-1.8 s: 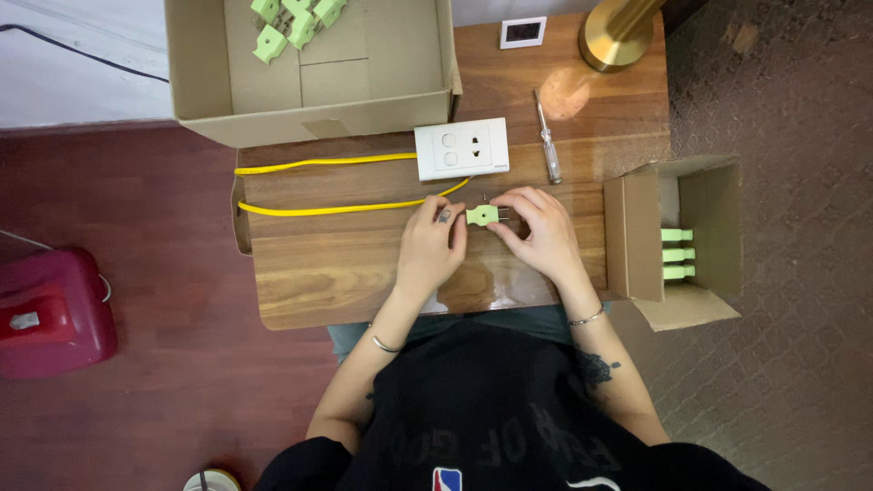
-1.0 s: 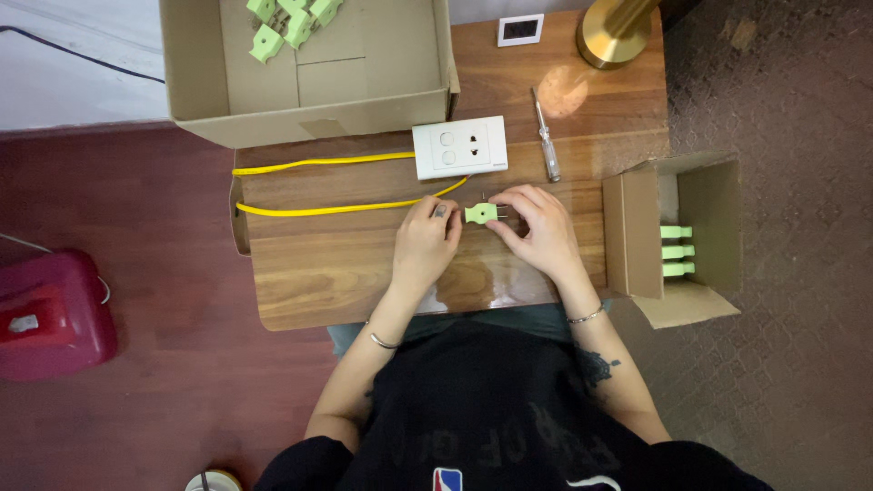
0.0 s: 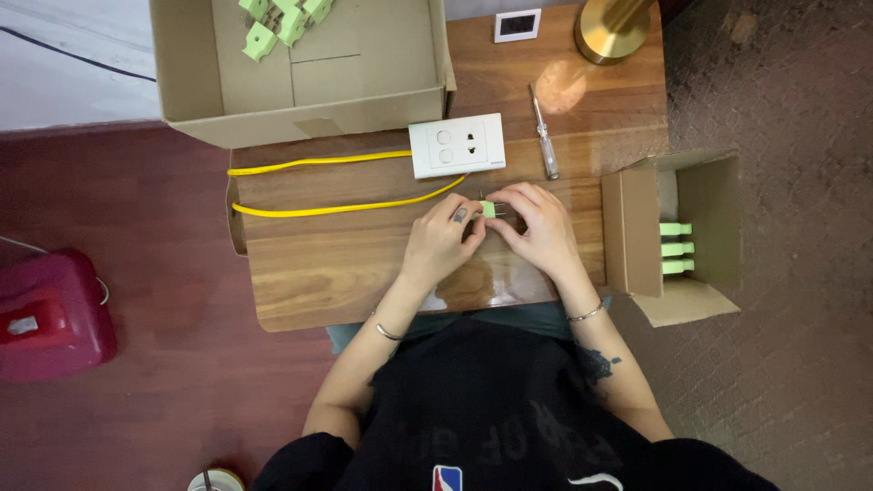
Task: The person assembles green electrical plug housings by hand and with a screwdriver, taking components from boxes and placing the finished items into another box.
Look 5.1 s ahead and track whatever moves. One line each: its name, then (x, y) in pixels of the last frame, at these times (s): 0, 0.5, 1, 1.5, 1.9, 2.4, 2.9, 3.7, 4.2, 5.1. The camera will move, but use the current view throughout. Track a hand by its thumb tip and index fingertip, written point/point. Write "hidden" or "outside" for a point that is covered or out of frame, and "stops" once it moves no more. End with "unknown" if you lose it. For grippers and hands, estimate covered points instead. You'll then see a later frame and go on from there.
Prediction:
green plug housing: (486, 210) (485, 210) (483, 212) (488, 217) (477, 209) (464, 192) (464, 191) (469, 195) stops
left hand: (478, 220)/(478, 213) (478, 225)/(482, 213) (471, 226)/(482, 216) (473, 230)/(486, 216) (473, 226)/(474, 207) (463, 206)/(462, 194) (463, 206)/(460, 193) (468, 211)/(468, 195) stops
right hand: (488, 221)/(490, 199) (486, 221)/(490, 199) (489, 226)/(489, 201) (491, 224)/(492, 203) (504, 209)/(502, 190) (495, 203)/(491, 191) (483, 201)/(485, 192) (479, 202)/(481, 202) (479, 203)/(483, 202) (501, 190)/(502, 187)

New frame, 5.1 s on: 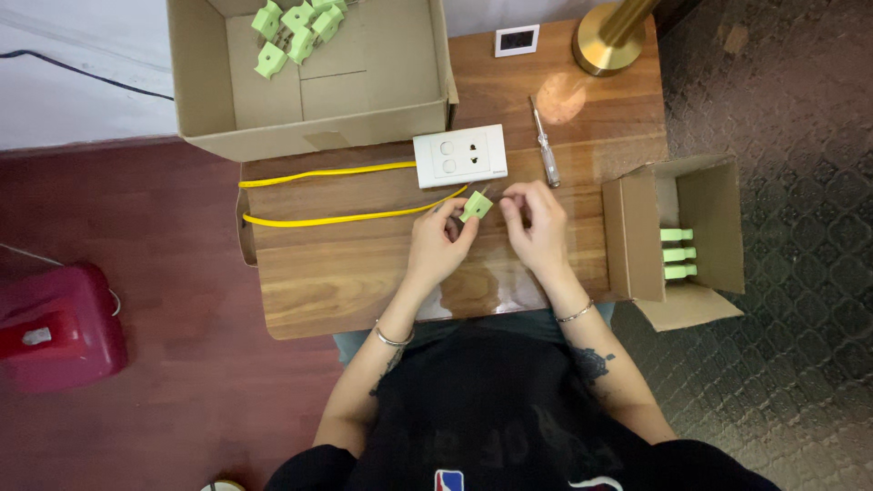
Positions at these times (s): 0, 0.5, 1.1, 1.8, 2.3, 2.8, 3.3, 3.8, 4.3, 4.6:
clear-handled screwdriver: (544, 142) (544, 143) (560, 174) (521, 231) (509, 226) stops
right hand: (503, 199)/(504, 196) (539, 170)/(559, 160) (558, 185)/(575, 182) (537, 236)/(531, 232) (523, 232)/(522, 227) (516, 237)/(529, 227) (516, 238)/(518, 223) (513, 243)/(515, 222) (516, 231)/(517, 214) (514, 244)/(521, 234)

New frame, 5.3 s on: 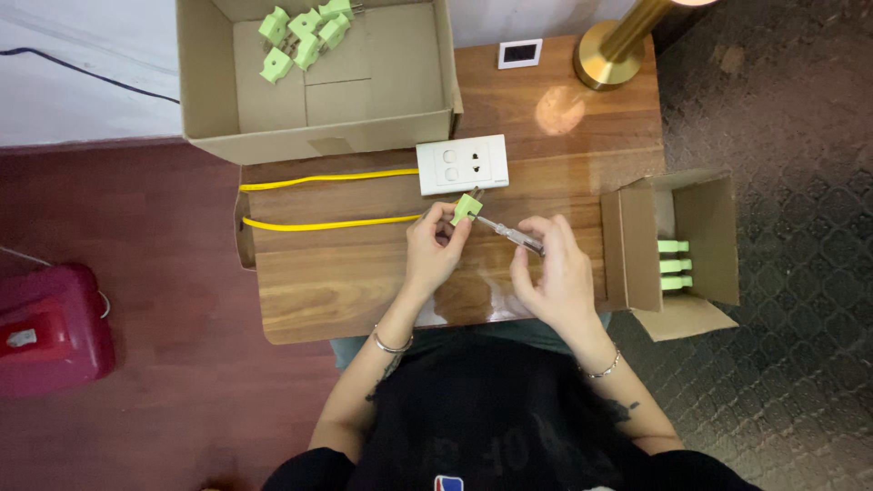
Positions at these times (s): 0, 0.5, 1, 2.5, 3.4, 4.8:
right hand: (520, 252)/(520, 227) (515, 242)/(514, 234) (512, 241)/(515, 238) (502, 236)/(519, 244) (501, 244)/(511, 239) (498, 244)/(508, 243)

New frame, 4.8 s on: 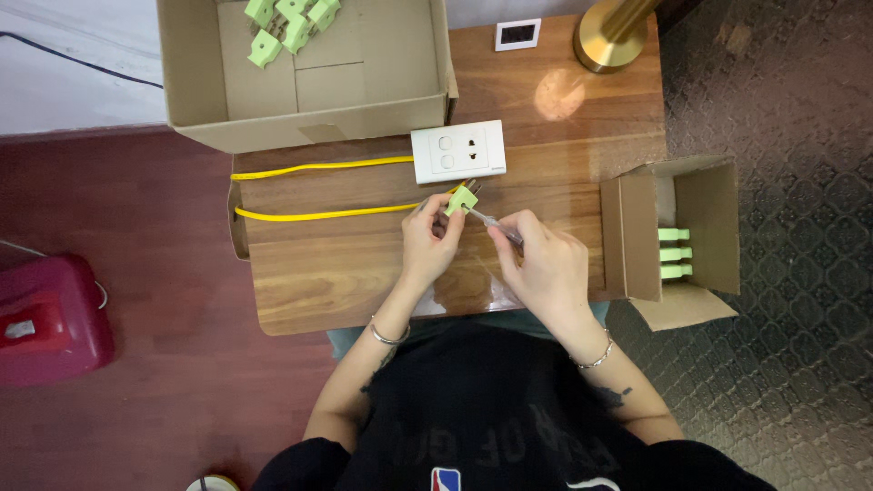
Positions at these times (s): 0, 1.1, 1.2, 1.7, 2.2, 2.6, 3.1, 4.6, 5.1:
green plug housing: (461, 200) (464, 196) (464, 196) (465, 196) (468, 198) (468, 208) (587, 244) hidden hidden
clear-handled screwdriver: (496, 225) (538, 210) (552, 192) (536, 166) (532, 166) (544, 173) stops
left hand: (458, 212)/(458, 201) (460, 208)/(459, 198) (460, 208)/(459, 198) (462, 208)/(460, 199) (465, 210)/(462, 200) (466, 218)/(464, 205) (582, 251)/(580, 236) (659, 243)/(656, 239) (668, 233)/(665, 239)
right hand: (494, 233)/(504, 232) (548, 213)/(549, 209) (558, 199)/(564, 196) (537, 182)/(550, 178) (533, 187)/(544, 179) (543, 184)/(556, 170) (551, 177)/(562, 164) stops

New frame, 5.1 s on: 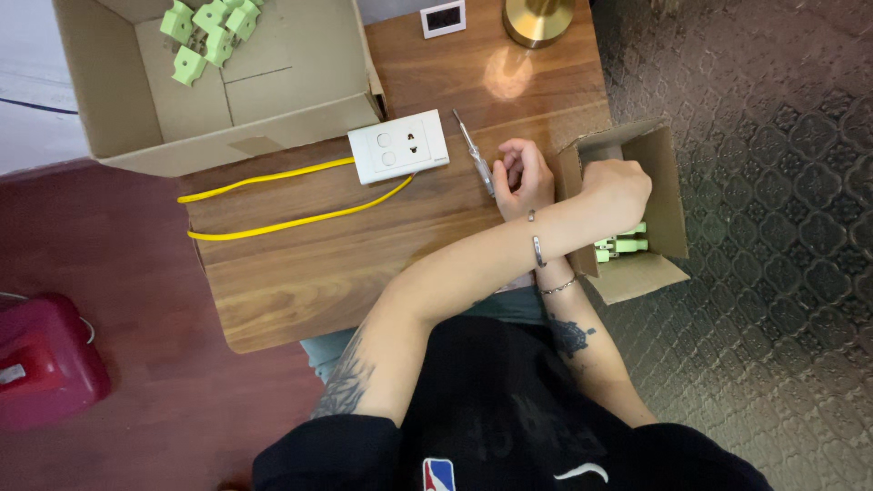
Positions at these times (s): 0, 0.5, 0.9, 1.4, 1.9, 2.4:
green plug housing: (243, 19) (243, 19) (243, 19) (243, 19) (243, 19) (267, 3)
left hand: (623, 200)/(622, 206) (620, 195)/(622, 202) (625, 198)/(625, 204) (511, 125)/(535, 117) (228, 23)/(232, 20) (245, 18)/(251, 13)
right hand: (498, 163)/(502, 150) (498, 163)/(501, 150) (499, 162)/(502, 149) (505, 169)/(513, 170) (500, 162)/(500, 152) (499, 163)/(499, 153)

